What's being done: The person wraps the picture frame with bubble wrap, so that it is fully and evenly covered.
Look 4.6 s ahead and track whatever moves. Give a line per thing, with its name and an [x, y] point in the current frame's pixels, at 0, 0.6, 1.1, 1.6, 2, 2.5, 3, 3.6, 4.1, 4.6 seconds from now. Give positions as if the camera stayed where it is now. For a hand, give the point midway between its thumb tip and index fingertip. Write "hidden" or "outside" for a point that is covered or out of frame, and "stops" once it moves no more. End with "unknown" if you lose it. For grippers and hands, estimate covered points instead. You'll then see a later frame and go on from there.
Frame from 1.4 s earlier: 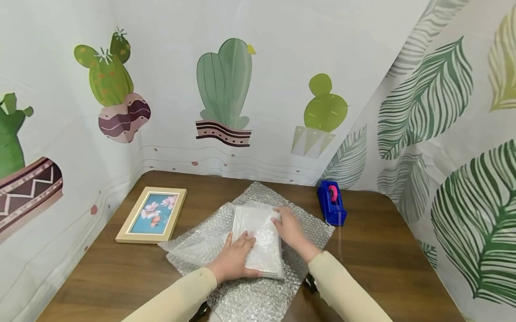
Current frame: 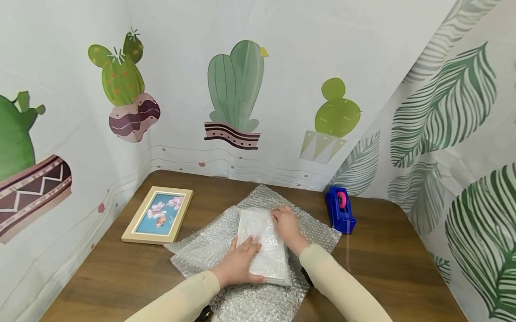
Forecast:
left hand: [264, 264] [264, 262] [251, 272] [208, 273] [198, 259] [213, 275] [218, 253] [239, 241] [260, 257] [270, 264]
right hand: [272, 215] [263, 221] [262, 222] unknown

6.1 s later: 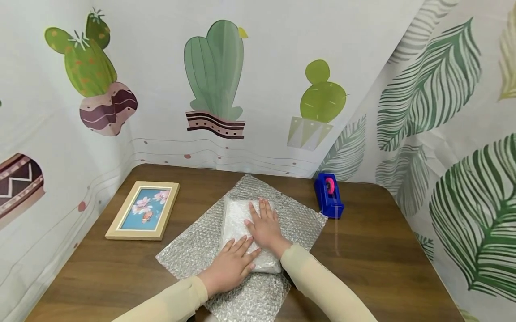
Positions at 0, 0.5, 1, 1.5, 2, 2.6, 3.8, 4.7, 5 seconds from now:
strip of clear tape: [336, 234] [336, 234] [336, 234] [336, 234] [336, 234] [335, 232] [326, 219] [274, 208] [243, 221]
right hand: [248, 212] [249, 211] [253, 208] [311, 204] [343, 209] [337, 212] [328, 217] [276, 205] [245, 219]

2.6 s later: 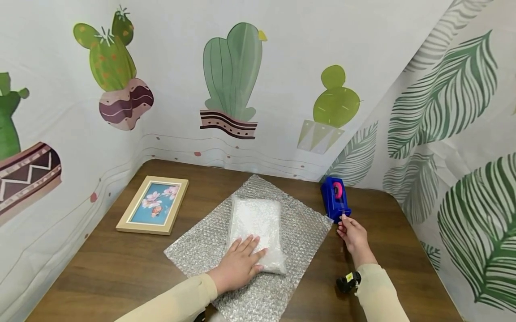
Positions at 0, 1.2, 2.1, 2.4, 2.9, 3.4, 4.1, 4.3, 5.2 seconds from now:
strip of clear tape: [343, 236] [334, 223] [283, 209] [253, 220] [239, 235] [242, 232] [246, 229] [246, 228] [257, 227]
right hand: [344, 217] [335, 221] [284, 207] [253, 219] [238, 236] [242, 231] [247, 230] [247, 229] [262, 225]

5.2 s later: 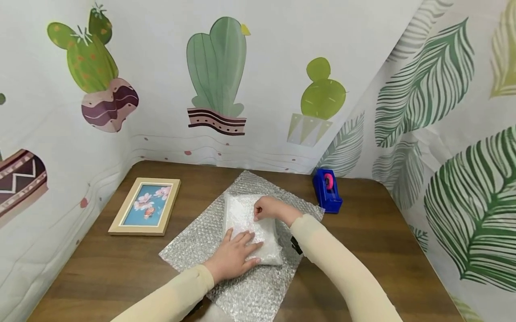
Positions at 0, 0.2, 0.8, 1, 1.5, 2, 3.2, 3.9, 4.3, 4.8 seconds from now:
strip of clear tape: [251, 222] [251, 222] [252, 221] [253, 220] [259, 216] [260, 214] hidden hidden hidden hidden
right hand: [257, 220] [257, 220] [258, 220] [260, 219] [267, 213] [265, 212] [272, 216] [272, 240] [272, 240] unknown

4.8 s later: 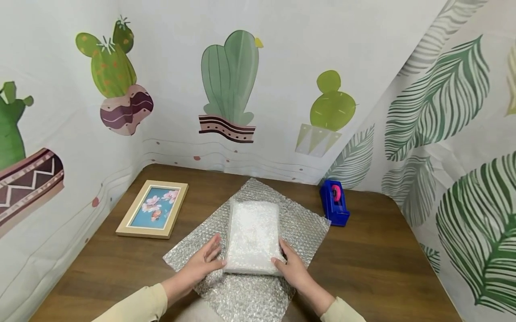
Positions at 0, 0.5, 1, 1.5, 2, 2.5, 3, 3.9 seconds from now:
picture frame wrapped in bubble wrap: [254, 237] [254, 236] [255, 236] [255, 236] [258, 232] [282, 223] [335, 211] [382, 219]
left hand: [223, 249] [227, 253] [229, 256] [230, 255] [233, 251] [258, 241] [314, 227] [366, 243]

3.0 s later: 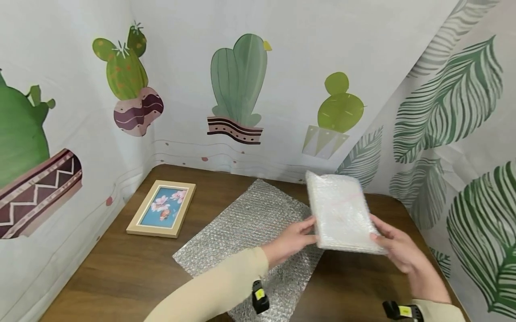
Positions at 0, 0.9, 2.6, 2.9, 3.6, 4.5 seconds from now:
picture frame wrapped in bubble wrap: [342, 213] [390, 222] [385, 245] stops
left hand: [321, 228] [374, 245] [373, 280] [373, 280] [364, 259] [226, 271]
right hand: [371, 224] [427, 236] unknown

